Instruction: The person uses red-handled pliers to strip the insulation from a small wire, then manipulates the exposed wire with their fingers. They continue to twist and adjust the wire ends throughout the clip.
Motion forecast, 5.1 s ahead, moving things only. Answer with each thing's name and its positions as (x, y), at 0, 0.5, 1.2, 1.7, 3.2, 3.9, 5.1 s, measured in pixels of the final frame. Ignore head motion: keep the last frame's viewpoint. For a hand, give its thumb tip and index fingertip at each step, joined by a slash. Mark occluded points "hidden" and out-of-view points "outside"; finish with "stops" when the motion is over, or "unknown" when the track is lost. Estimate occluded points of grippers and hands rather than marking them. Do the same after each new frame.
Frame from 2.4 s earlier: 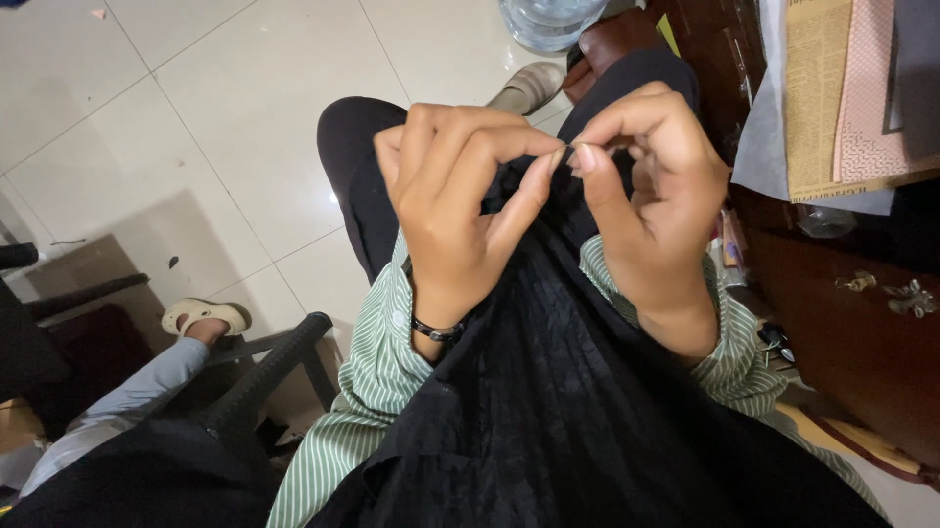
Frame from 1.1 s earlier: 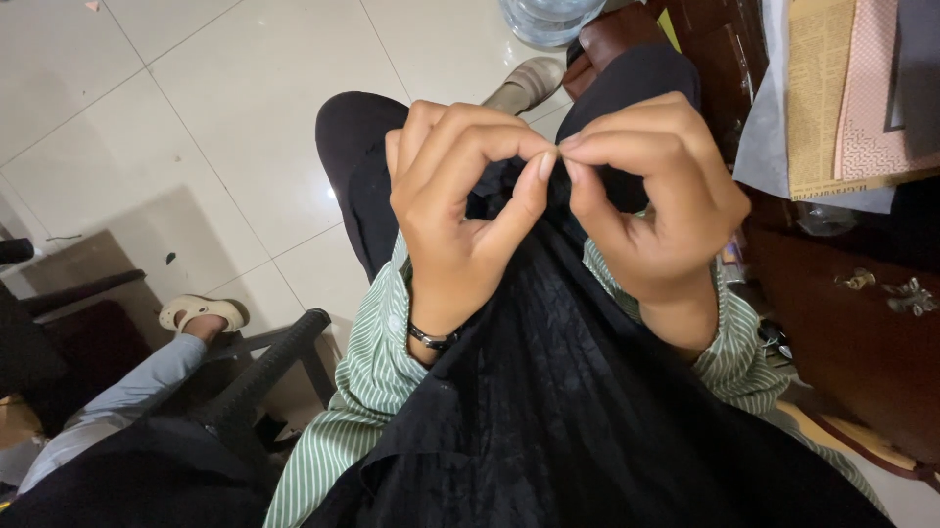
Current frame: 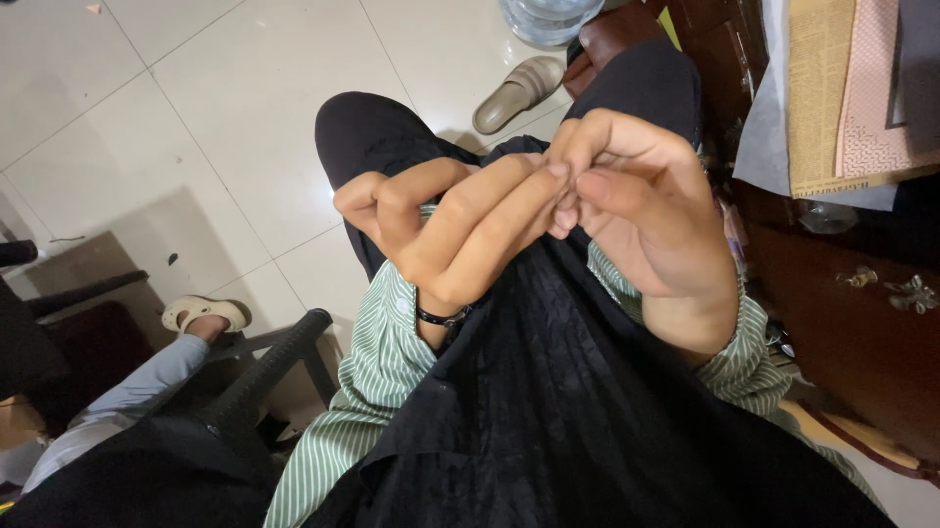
small thin wire: (571, 177) (569, 186) (563, 189) (570, 180) (566, 174) (566, 171) (556, 159)
left hand: (553, 185)/(555, 162) (549, 190)/(549, 166) (546, 181)/(547, 176) (545, 183)/(556, 169) (548, 168)/(553, 168) (546, 164)/(556, 162) (541, 158)/(547, 163)
right hand: (577, 178)/(568, 182) (573, 181)/(567, 184) (579, 177)/(576, 181) (585, 180)/(590, 175) (577, 171)/(586, 168) (576, 164)/(583, 167) (579, 155)/(580, 149)

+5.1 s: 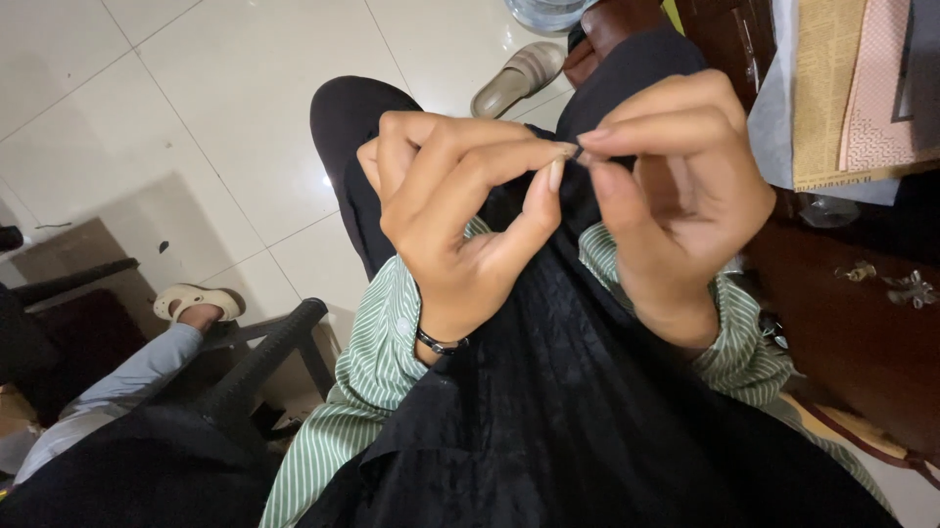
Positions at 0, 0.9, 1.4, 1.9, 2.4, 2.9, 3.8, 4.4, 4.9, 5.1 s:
small thin wire: (573, 153) (563, 170) (559, 154) (571, 167) (571, 174) (580, 174) (595, 189) (581, 179) stops
left hand: (558, 151)/(564, 156) (554, 163)/(561, 161) (549, 158)/(557, 161) (549, 162)/(574, 149) (556, 160)/(567, 162) (567, 169)/(573, 171) (579, 180)/(585, 190) (565, 177)/(573, 180) (563, 171)/(564, 180) (564, 169)/(563, 177)
right hand: (598, 148)/(598, 142) (563, 161)/(576, 174) (587, 165)/(577, 148) (578, 163)/(580, 170) (580, 170)/(574, 170) (587, 159)/(597, 162) (591, 180)/(605, 176) (586, 164)/(601, 166) (589, 163)/(598, 165) (598, 160)/(600, 154)

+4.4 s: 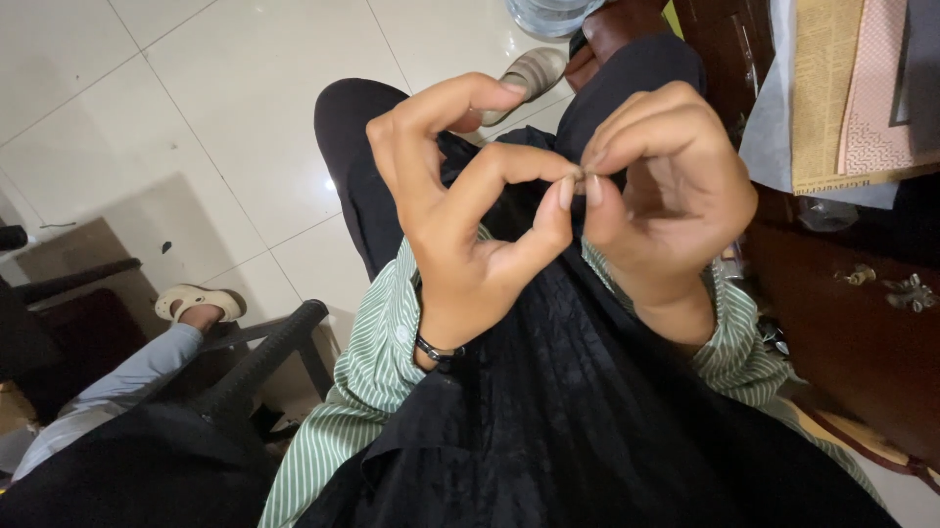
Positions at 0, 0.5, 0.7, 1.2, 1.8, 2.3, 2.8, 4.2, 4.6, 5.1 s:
small thin wire: (580, 175) (578, 171) (580, 173) (586, 175) (580, 167) (581, 151) (575, 154) (566, 163) stops
left hand: (564, 172)/(572, 175) (562, 167)/(563, 175) (563, 163)/(562, 172) (568, 173)/(564, 182) (563, 154)/(554, 170) (569, 153)/(564, 153) (568, 150)/(564, 154) (554, 159)/(554, 167) (555, 164)/(554, 174) (563, 162)/(559, 171)
right hand: (585, 159)/(600, 162) (587, 159)/(597, 161) (597, 155)/(598, 150) (587, 152)/(590, 163) (585, 138)/(595, 154) (585, 143)/(591, 148) (585, 142)/(585, 151) (573, 156)/(580, 157) (562, 157)/(581, 161) (573, 150)/(584, 158)

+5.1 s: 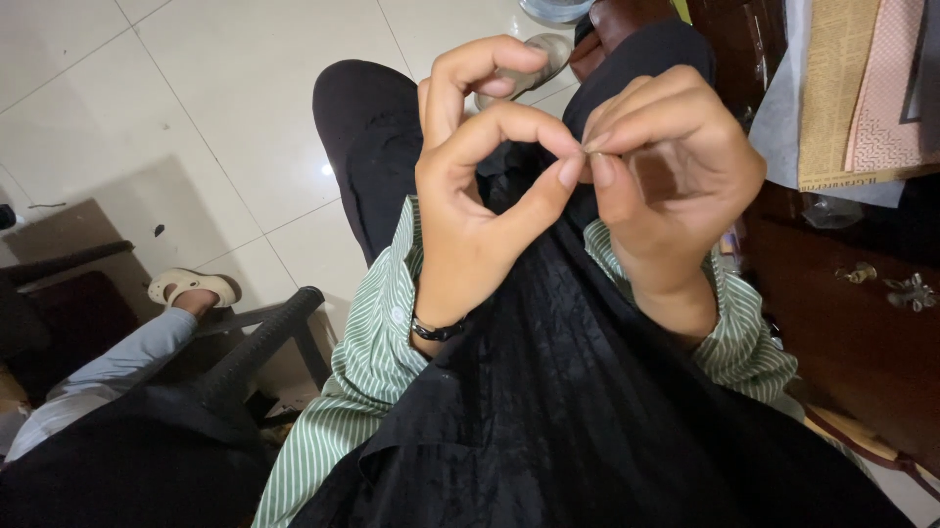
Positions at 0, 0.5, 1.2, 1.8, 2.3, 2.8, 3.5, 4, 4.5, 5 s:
small thin wire: (585, 151) (582, 150) (547, 103) (502, 110) (512, 117) (517, 112) (528, 118) (532, 116) (529, 123) (529, 113)
left hand: (581, 150)/(576, 159) (584, 150)/(576, 160) (524, 123)/(518, 112) (489, 137)/(479, 131) (512, 131)/(501, 128) (515, 122)/(503, 121) (527, 123)/(517, 121) (529, 119)/(523, 117) (525, 120)/(520, 124) (520, 135)/(511, 129)
right hand: (591, 138)/(601, 146) (589, 140)/(601, 143) (553, 81)/(555, 78) (525, 109)/(520, 89) (522, 100)/(519, 97) (529, 99)/(526, 108) (539, 107)/(539, 113) (541, 104)/(541, 114) (534, 119)/(531, 127) (543, 104)/(540, 107)

